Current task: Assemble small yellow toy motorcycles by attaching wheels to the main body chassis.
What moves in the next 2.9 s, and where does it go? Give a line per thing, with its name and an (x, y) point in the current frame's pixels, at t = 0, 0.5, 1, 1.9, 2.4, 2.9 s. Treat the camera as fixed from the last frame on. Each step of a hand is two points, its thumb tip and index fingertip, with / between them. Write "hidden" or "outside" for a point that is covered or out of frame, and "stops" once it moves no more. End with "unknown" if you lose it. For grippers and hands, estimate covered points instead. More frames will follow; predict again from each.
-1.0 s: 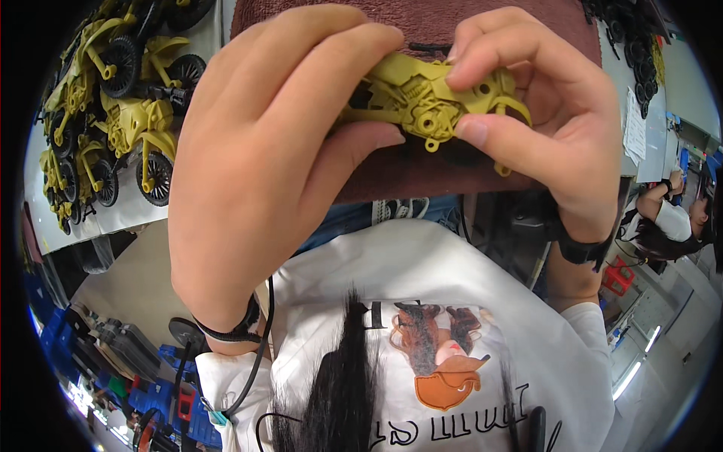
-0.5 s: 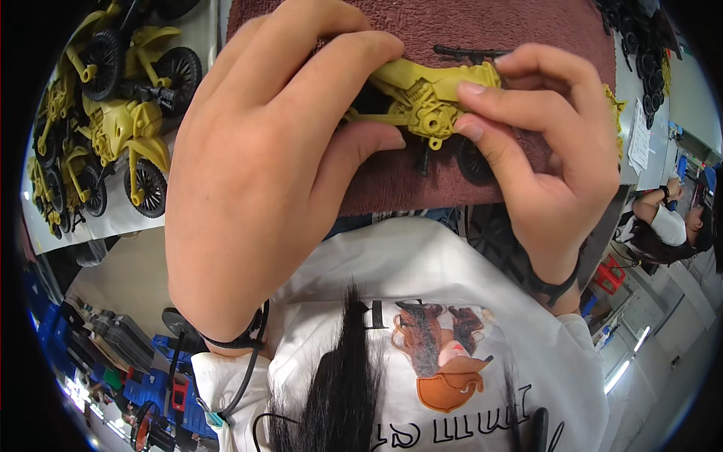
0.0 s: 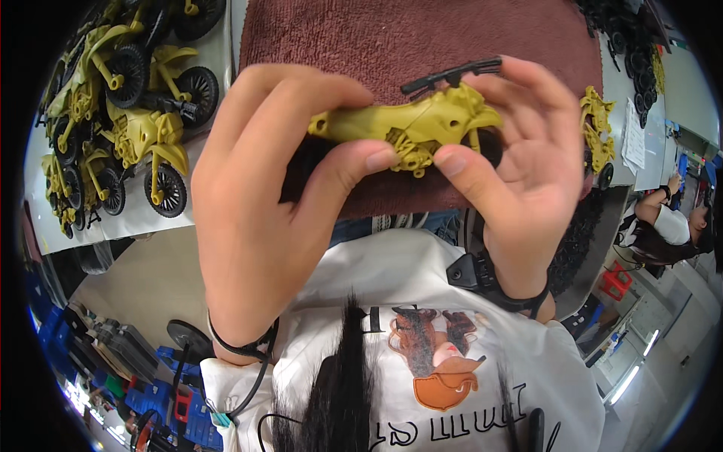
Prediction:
yellow toy motorcycle with black wheels: (409, 131) (404, 168) (420, 182) (498, 233) (417, 163) hidden
left hand: (364, 155)/(351, 96) (404, 214)/(340, 108) (412, 219)/(339, 114) (413, 245)/(445, 204) (379, 208)/(350, 119) unknown
right hand: (441, 153)/(503, 54) (456, 243)/(468, 110) (463, 257)/(481, 134) (463, 257)/(478, 184) (414, 281)/(479, 53) (478, 216)/(514, 88)

